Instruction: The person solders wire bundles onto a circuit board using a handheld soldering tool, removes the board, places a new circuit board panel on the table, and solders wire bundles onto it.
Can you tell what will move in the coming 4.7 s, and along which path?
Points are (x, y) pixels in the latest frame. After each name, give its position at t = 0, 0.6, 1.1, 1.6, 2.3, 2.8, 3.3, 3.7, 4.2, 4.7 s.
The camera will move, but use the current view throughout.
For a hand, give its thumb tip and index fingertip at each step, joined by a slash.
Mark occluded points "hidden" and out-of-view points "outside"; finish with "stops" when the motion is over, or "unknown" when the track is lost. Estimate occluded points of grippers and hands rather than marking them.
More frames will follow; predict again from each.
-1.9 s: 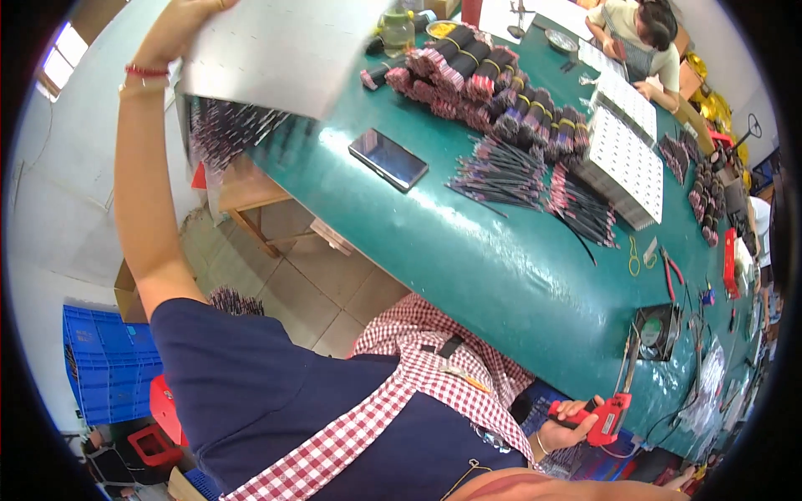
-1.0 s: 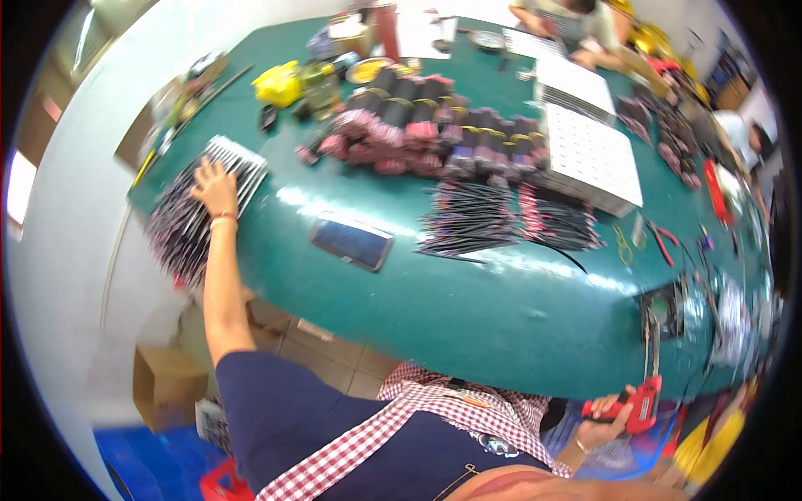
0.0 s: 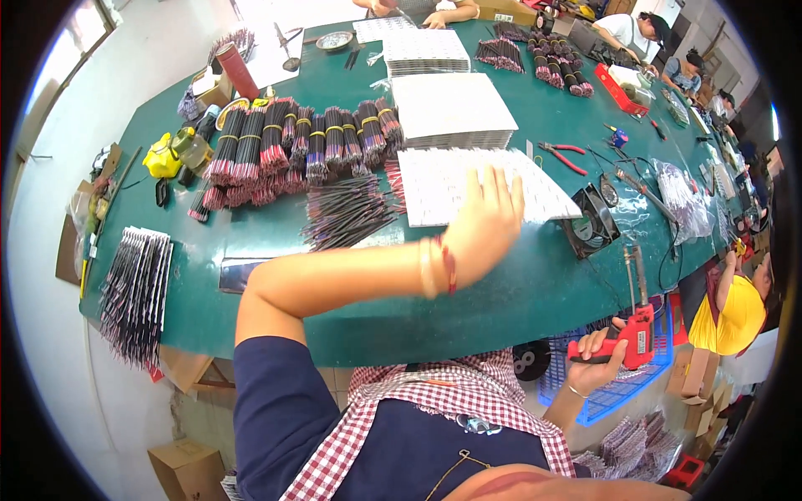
red soldering gun: (637, 336) (635, 333) (579, 313) (538, 292) (535, 281) (538, 281) (537, 279) (531, 281) (494, 301) (479, 305)
white circuit board panel: (482, 187) (455, 302) stops
handful of black wires: hidden hidden hidden (337, 145) (341, 162) (321, 152) (367, 236) (384, 260) (379, 253) (389, 252)
left hand: (503, 210)/(511, 175) (474, 357)/(481, 322) (353, 189)/(351, 179) (343, 153)/(335, 145) (346, 168)/(341, 180) (339, 157)/(338, 169) (375, 236)/(372, 236) (390, 273)/(385, 270) (385, 266)/(380, 268) (389, 260)/(378, 260)
right hand: (628, 340)/(617, 318) (625, 338)/(611, 313) (571, 323)/(552, 309) (535, 303)/(512, 295) (531, 294)/(509, 290) (537, 294)/(515, 288) (537, 292)/(515, 290) (532, 294)/(509, 294) (484, 318)/(475, 312) (461, 328)/(459, 321)

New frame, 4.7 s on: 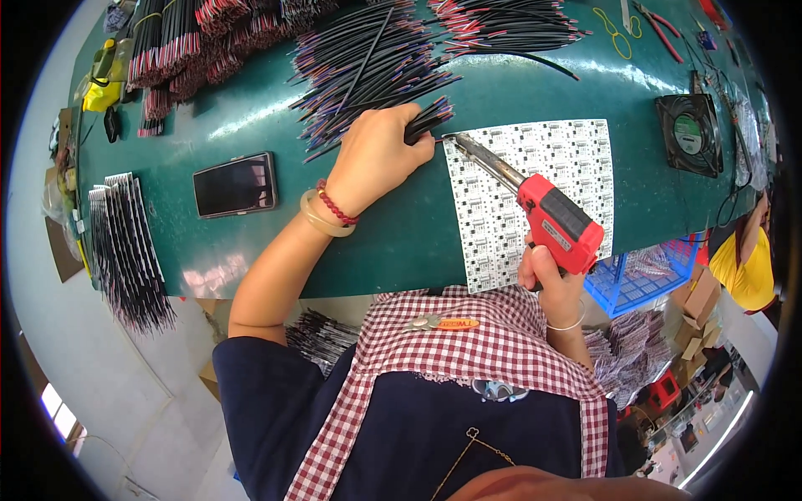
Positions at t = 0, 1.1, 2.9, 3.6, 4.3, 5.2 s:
red soldering gun: (555, 219) (576, 225) (566, 245) (599, 256) (560, 232) (554, 240)
handful of black wires: (425, 121) (439, 121) (450, 134) (451, 137) (395, 137) (382, 159)
left hand: (426, 136)/(407, 135) (435, 136)/(418, 134) (438, 147)/(429, 133) (437, 148)/(430, 135) (391, 149)/(378, 135) (391, 162)/(377, 158)
right hand: (531, 251)/(526, 233) (560, 252)/(542, 228) (540, 271)/(532, 253) (584, 281)/(564, 247) (547, 262)/(519, 236) (537, 270)/(521, 243)

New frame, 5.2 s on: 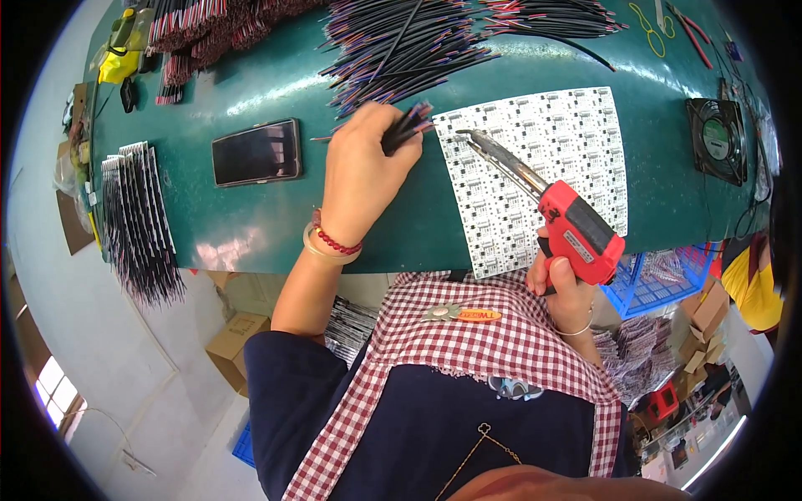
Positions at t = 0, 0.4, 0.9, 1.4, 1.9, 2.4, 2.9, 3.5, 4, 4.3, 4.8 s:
red soldering gun: (575, 227) (561, 216) (562, 221) (557, 221) (571, 222) (604, 230) (570, 231) (567, 231) (563, 238) (572, 238) (569, 244)
handful of black wires: (403, 129) (421, 124) (427, 123) (432, 123) (434, 123) (398, 120) (423, 144) (429, 141) (431, 142) (434, 140) (438, 143)
left hand: (412, 132)/(398, 128) (423, 133)/(410, 121) (424, 135)/(409, 130) (422, 136)/(409, 132) (425, 133)/(410, 128) (407, 137)/(391, 115) (429, 152)/(414, 148) (434, 153)/(419, 147) (435, 150)/(419, 143) (435, 150)/(419, 144) (436, 155)/(426, 141)
right hand: (556, 255)/(541, 227) (538, 246)/(529, 224) (537, 253)/(530, 231) (534, 250)/(528, 226) (548, 252)/(538, 225) (577, 257)/(565, 226) (549, 261)/(537, 237) (544, 262)/(534, 251) (535, 267)/(533, 249) (545, 267)/(540, 239) (542, 272)/(538, 248)

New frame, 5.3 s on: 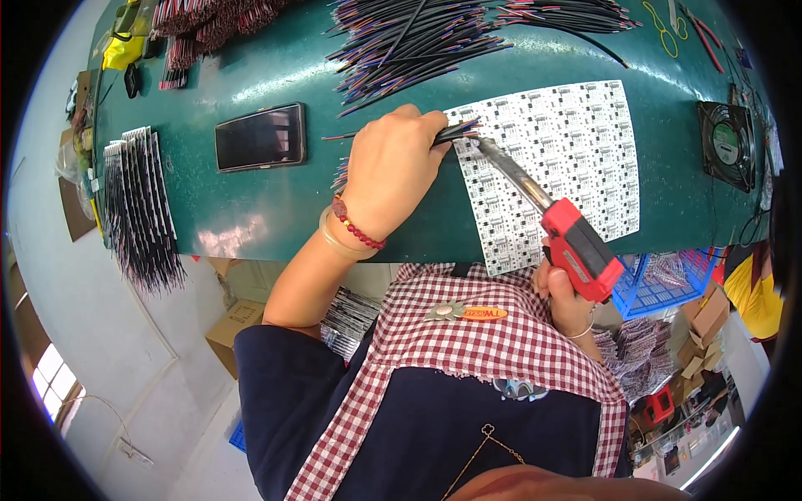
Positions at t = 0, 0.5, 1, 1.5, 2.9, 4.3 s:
red soldering gun: (578, 244) (603, 251) (591, 256) (576, 248) (582, 253) (573, 256)
handful of black wires: (451, 133) (400, 106) (439, 155) (440, 148) (455, 146) (468, 155)
left hand: (441, 144)/(431, 133) (410, 114)/(402, 109) (444, 163)/(434, 150) (448, 156)/(431, 149) (453, 156)/(438, 150) (452, 166)/(444, 156)
right hand: (547, 270)/(542, 243) (578, 276)/(565, 238) (570, 284)/(557, 243) (549, 276)/(544, 246) (551, 279)/(544, 256) (547, 284)/(546, 251)

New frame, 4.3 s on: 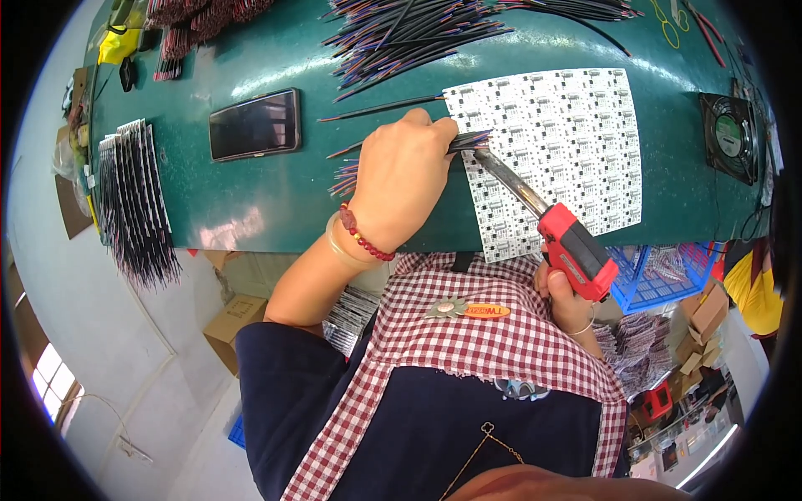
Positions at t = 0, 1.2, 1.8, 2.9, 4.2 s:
red soldering gun: (573, 247) (610, 240) (575, 252) (580, 263) (587, 265)
handful of black wires: (464, 142) (375, 126) (448, 151) (453, 142) (462, 142)
left hand: (447, 153)/(439, 142) (409, 122)/(393, 121) (448, 162)/(433, 152) (452, 155)/(436, 143) (450, 154)/(440, 143)
right hand: (546, 276)/(545, 242) (595, 270)/(566, 222) (545, 277)/(542, 275) (549, 289)/(545, 283) (555, 289)/(548, 290)

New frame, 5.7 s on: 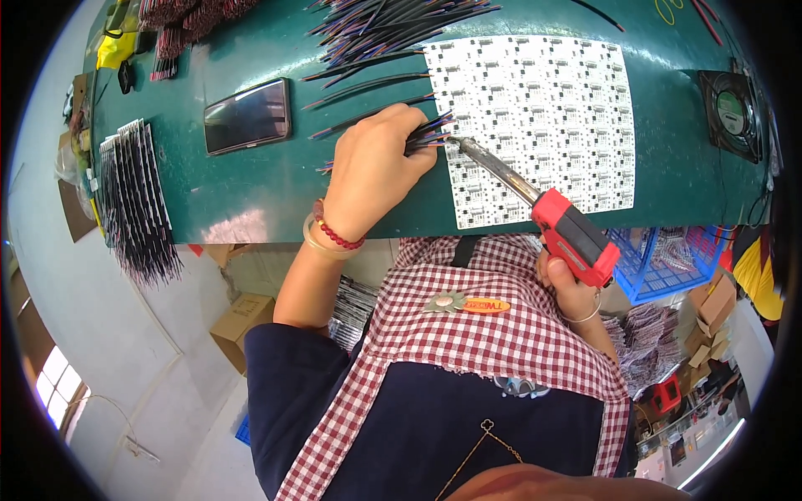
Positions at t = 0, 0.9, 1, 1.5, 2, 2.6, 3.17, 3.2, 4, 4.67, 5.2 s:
red soldering gun: (570, 233) (590, 243) (590, 247) (574, 246) (572, 247) (612, 242) (601, 268) (597, 267) (584, 265) (588, 269) (581, 271)
handful of black wires: (425, 134) (433, 130) (433, 131) (437, 130) (440, 129) (442, 138) (440, 165) (439, 163) (446, 163) (449, 162) (455, 165)
left hand: (426, 141)/(417, 127) (427, 139)/(415, 129) (427, 139)/(414, 130) (433, 140)/(419, 131) (433, 140)/(416, 134) (436, 149)/(420, 139) (445, 174)/(438, 160) (445, 174)/(436, 161) (443, 173)/(426, 169) (443, 173)/(430, 168) (446, 176)/(437, 167)
right hand: (545, 264)/(541, 233) (554, 271)/(549, 252) (558, 276)/(555, 234) (543, 275)/(539, 266) (540, 276)/(538, 264) (590, 269)/(580, 223) (580, 293)/(576, 271) (572, 293)/(569, 273) (549, 290)/(549, 283) (557, 294)/(554, 287) (549, 295)/(551, 289)

